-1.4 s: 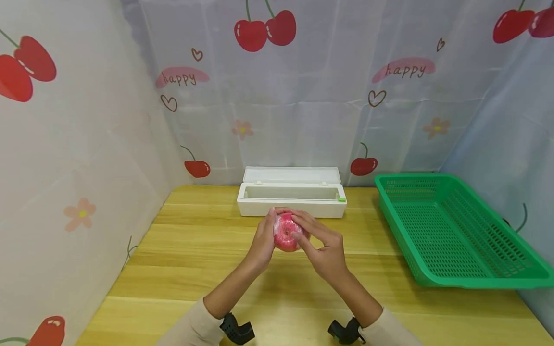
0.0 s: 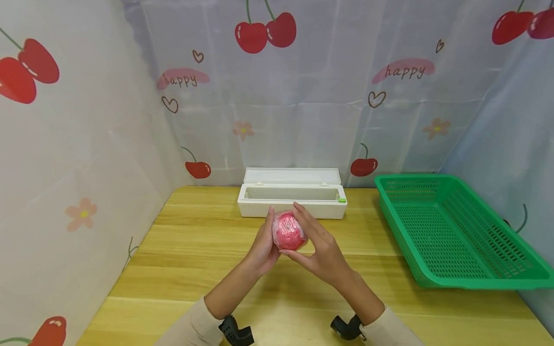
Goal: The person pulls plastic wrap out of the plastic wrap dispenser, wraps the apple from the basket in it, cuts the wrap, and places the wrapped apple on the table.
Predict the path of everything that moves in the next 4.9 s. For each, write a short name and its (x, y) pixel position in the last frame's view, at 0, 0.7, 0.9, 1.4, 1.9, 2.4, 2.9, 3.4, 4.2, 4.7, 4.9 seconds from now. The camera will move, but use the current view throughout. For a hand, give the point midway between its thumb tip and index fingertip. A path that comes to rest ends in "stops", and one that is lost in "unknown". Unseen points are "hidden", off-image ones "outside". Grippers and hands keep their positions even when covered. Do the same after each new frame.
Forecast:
red apple in plastic wrap: (289, 232) (293, 225) (294, 224) (293, 225) (293, 226) (296, 225) (295, 227) (294, 228) (295, 232) (301, 239) (299, 238)
left hand: (285, 209) (285, 204) (287, 206) (292, 212) (293, 215) (295, 217) (297, 219) (299, 221) (297, 223) (301, 228) (301, 227)
right hand: (290, 232) (295, 225) (298, 224) (299, 222) (300, 223) (302, 222) (303, 225) (302, 222) (305, 221) (314, 224) (314, 223)

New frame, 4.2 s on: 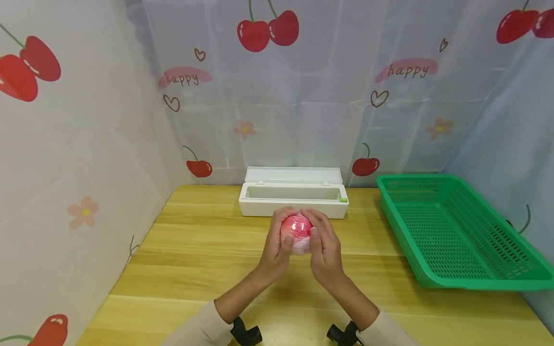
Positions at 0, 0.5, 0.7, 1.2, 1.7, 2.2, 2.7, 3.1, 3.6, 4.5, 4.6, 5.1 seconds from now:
red apple in plastic wrap: (297, 232) (302, 238) (301, 238) (292, 229) (294, 225) (293, 226) (300, 221) stops
left hand: (299, 223) (303, 228) (303, 227) (284, 216) (287, 214) (294, 217) (297, 215) (296, 215) (296, 215) (296, 219) (297, 219) (304, 225)
right hand: (307, 220) (316, 224) (316, 223) (293, 230) (302, 223) (301, 223) (310, 217) (311, 216) (310, 216) (309, 215) (309, 215) (314, 214)

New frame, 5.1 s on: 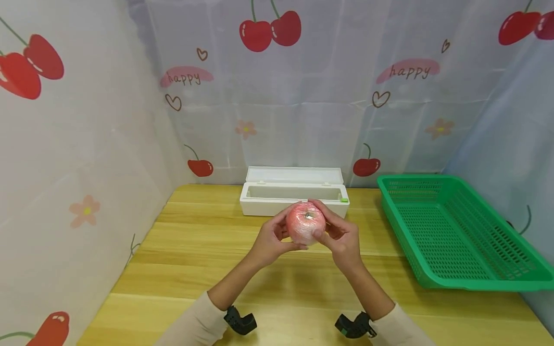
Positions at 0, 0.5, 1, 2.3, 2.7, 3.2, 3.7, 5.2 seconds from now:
left hand: (306, 225) (306, 224) (307, 227) (300, 220) (300, 222) (301, 219) (300, 220) (295, 222)
right hand: (316, 214) (311, 216) (311, 218) (310, 220) (309, 220) (309, 223) stops

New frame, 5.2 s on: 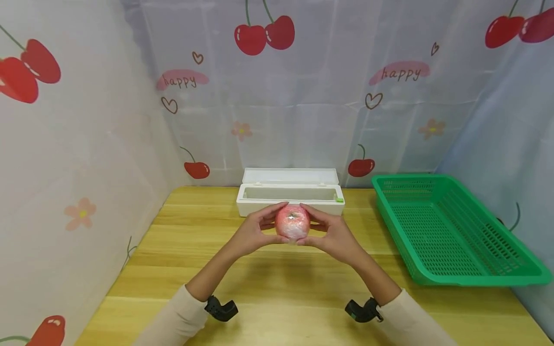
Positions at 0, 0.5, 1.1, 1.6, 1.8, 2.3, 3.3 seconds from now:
red apple in plastic wrap: (293, 223) (292, 235) (291, 244) (291, 250) stops
left hand: (291, 222) (291, 234) (289, 243) (289, 249) (290, 251) (291, 253) (260, 224)
right hand: (301, 224) (298, 234) (299, 242) (298, 248) (298, 250) (298, 254) (321, 237)

